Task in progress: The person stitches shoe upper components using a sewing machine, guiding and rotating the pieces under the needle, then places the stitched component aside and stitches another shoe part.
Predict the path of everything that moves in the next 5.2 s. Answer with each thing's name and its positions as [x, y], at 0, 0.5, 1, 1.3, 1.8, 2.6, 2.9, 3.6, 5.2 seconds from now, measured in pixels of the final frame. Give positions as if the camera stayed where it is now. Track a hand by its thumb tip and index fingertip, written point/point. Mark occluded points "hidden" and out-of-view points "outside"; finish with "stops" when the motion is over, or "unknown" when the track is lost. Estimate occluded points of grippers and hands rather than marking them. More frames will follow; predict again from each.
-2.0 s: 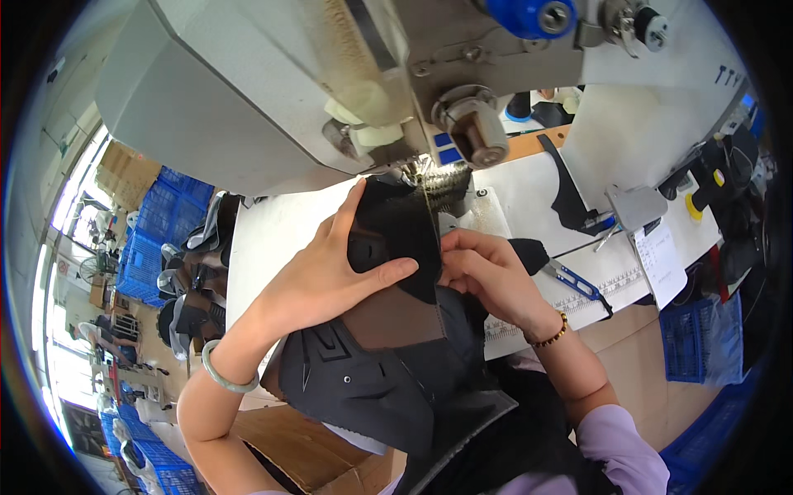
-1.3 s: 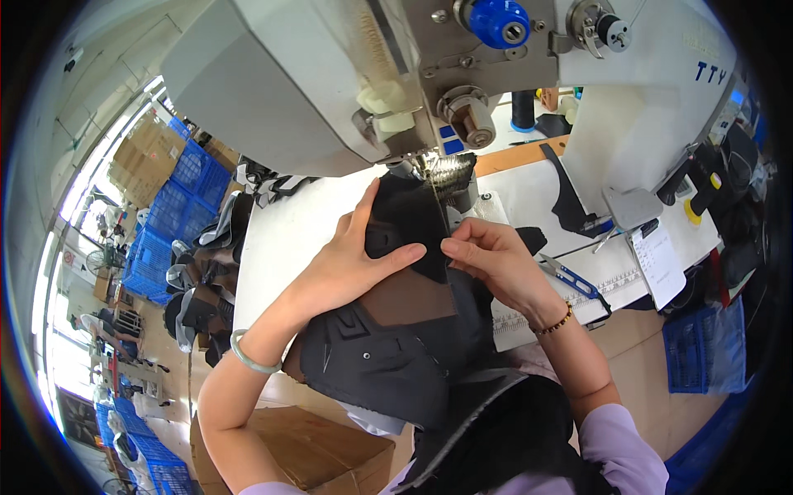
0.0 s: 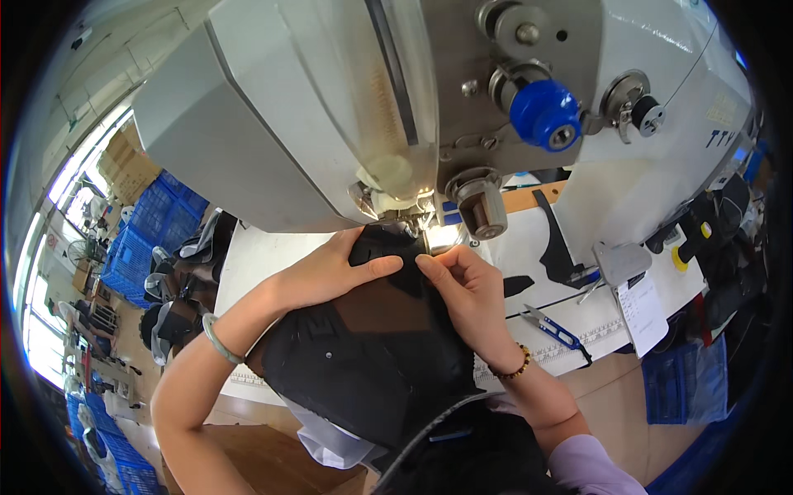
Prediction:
brown and black boot upper: [378, 346] [373, 343] [368, 332] [368, 331] [397, 351] [475, 343] [484, 335] [468, 347] [425, 351]
left hand: [404, 262]/[384, 239] [400, 251]/[390, 239] [397, 243]/[378, 242] [394, 239]/[385, 246] [385, 239]/[368, 239] [439, 410]/[472, 323] [430, 403]/[462, 312] [388, 358]/[459, 317] [410, 396]/[502, 405]
right hand: [422, 264]/[429, 274] [422, 266]/[426, 269] [425, 290]/[446, 276] [428, 281]/[454, 274] [443, 272]/[456, 280] [459, 238]/[466, 243] [463, 238]/[463, 234] [465, 239]/[465, 240] [442, 258]/[456, 263]

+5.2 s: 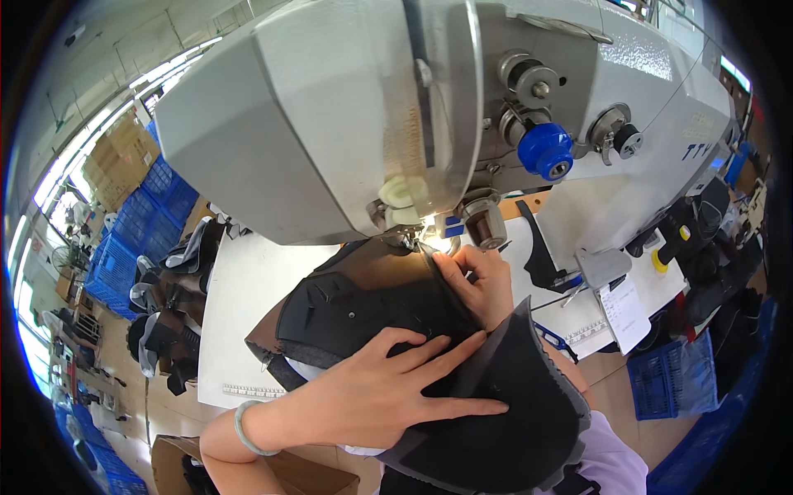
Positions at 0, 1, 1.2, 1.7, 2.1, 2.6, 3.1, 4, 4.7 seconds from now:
brown and black boot upper: [428, 353] [424, 354] [423, 353] [428, 354] [337, 340] [324, 367] [315, 363] [238, 303] [247, 319]
left hand: [417, 395]/[505, 397] [387, 378]/[473, 392] [387, 378]/[474, 393] [400, 386]/[486, 392] [292, 382]/[329, 380] [313, 347]/[290, 299] [288, 328]/[283, 291] [168, 364]/[142, 341] [199, 314]/[157, 292]
right hand: [439, 266]/[452, 271] [442, 267]/[455, 271] [442, 269]/[455, 272] [440, 261]/[457, 275] [396, 309]/[414, 314] [349, 375]/[341, 363] [329, 377]/[321, 359] [251, 189]/[227, 197] [251, 185]/[226, 214]

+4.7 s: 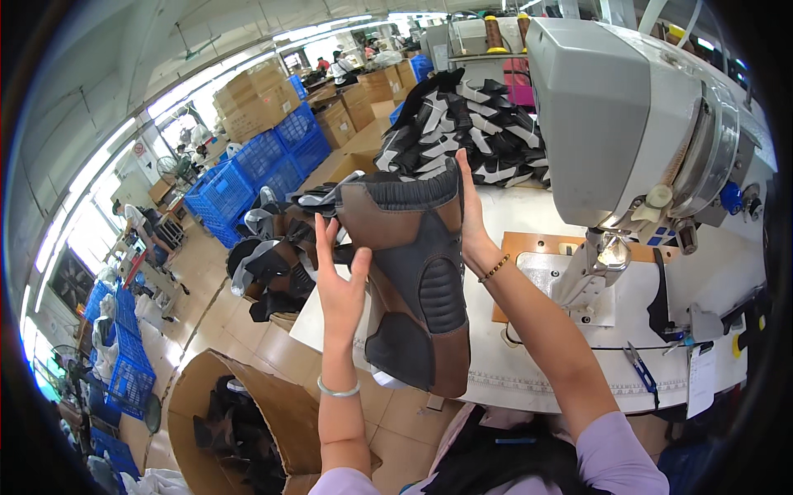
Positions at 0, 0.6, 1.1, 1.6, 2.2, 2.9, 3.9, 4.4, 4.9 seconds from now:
brown and black boot upper: [415, 272] [426, 260] [389, 254] [366, 260] [232, 312] [258, 429] stops
brown and black boot upper with straps: [270, 272] [270, 272] [270, 272] [270, 272] [275, 274] [281, 276] [292, 243] [420, 235] [455, 234]
left hand: [370, 251]/[322, 217] [331, 222]/[298, 174] [350, 254]/[307, 222] [287, 184]/[285, 141] [170, 329]/[162, 344] [276, 264]/[261, 249] [246, 167]/[240, 178] [383, 217]/[386, 193] [395, 269]/[365, 240]
right hand: [467, 152]/[427, 170] [476, 157]/[443, 186] [473, 150]/[455, 160] [392, 142]/[394, 183] [420, 223]/[418, 215] [401, 304]/[399, 298] [398, 270]/[384, 235] [477, 279]/[481, 263] [505, 281]/[497, 277]

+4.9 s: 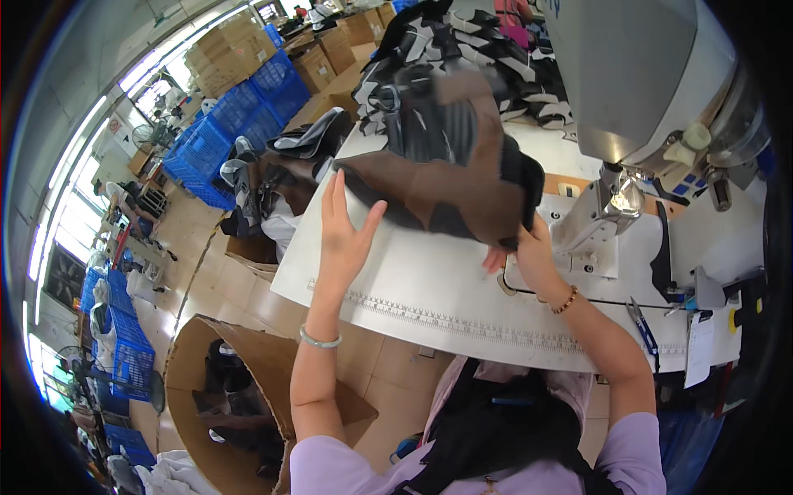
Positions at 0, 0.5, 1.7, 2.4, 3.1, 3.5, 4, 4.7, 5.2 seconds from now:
brown and black boot upper with straps: [446, 167] [412, 257] [560, 293] [591, 283] [586, 266] [587, 262] [581, 269] [590, 254] [594, 255]
left hand: [380, 206]/[346, 175] [334, 219]/[323, 216] [542, 234]/[553, 189] [573, 184]/[573, 186] [579, 180]/[574, 171] [579, 168]/[578, 147] [572, 178]/[570, 151] [643, 308]/[645, 219] [606, 304]/[629, 240]
right hand: [505, 220]/[496, 215] [513, 330]/[515, 340] [597, 294]/[596, 282] [623, 240]/[629, 237] [618, 242]/[623, 239] [619, 238]/[622, 237] [618, 240]/[622, 240] [648, 218]/[632, 230] [638, 249]/[623, 237]

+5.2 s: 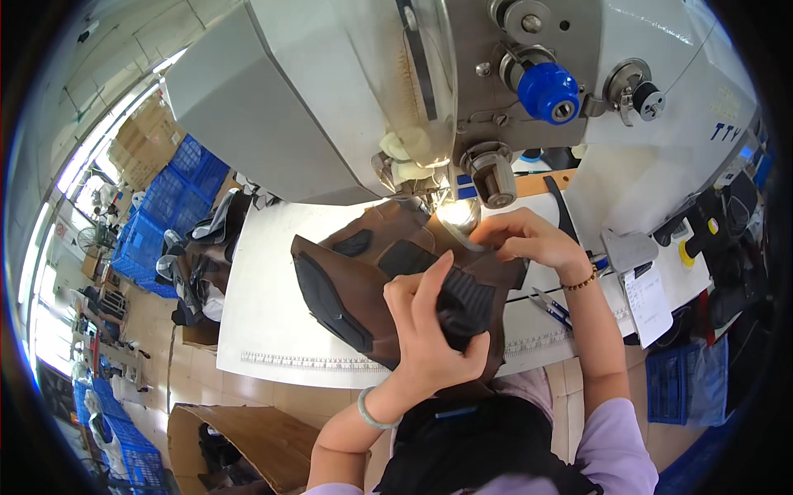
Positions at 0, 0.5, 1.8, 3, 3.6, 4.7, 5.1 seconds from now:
brown and black boot upper with straps: [406, 291] [417, 295] [394, 285] [384, 275] [376, 273] [372, 253] [377, 261]
left hand: [461, 323]/[444, 263] [412, 357]/[371, 336] [308, 272]/[301, 238] [291, 181]/[337, 184] unknown
right hand: [490, 254]/[471, 248] [454, 244]/[458, 271] [435, 253]/[442, 262] [433, 253]/[444, 263] [438, 250]/[436, 263] [407, 266]/[401, 260] [427, 271]/[427, 270]

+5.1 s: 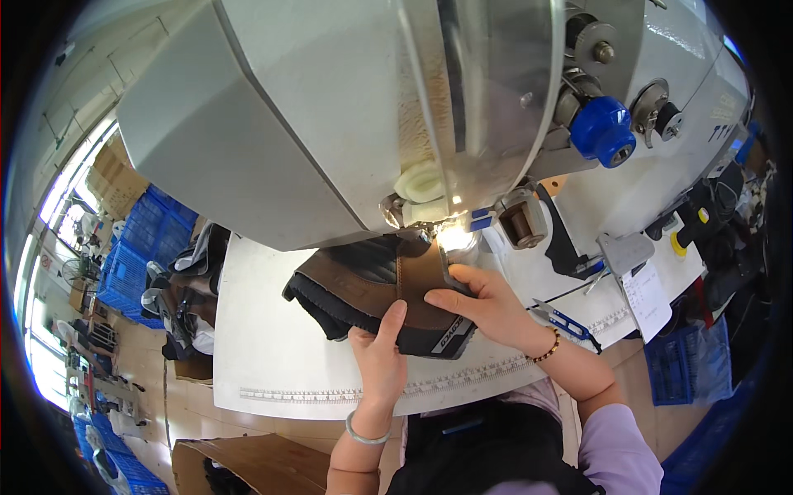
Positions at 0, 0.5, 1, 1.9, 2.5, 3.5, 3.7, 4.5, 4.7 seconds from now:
brown and black boot upper with straps: [378, 291] [390, 292] [383, 292] [379, 278] [378, 278] [395, 260] [396, 254] stops
left hand: [399, 306]/[397, 292] [414, 296]/[398, 270] [416, 295]/[398, 271] [404, 271]/[398, 256] [436, 283]/[415, 264] [409, 270]/[411, 250] [423, 263]/[425, 251] [418, 253]/[423, 247] [415, 250]/[420, 248]
right hand: [432, 297]/[431, 296] [484, 287]/[482, 274] [474, 306]/[456, 296] [492, 227]/[480, 216] [457, 212]/[445, 215] [465, 197]/[456, 184] [469, 207]/[459, 195] stops

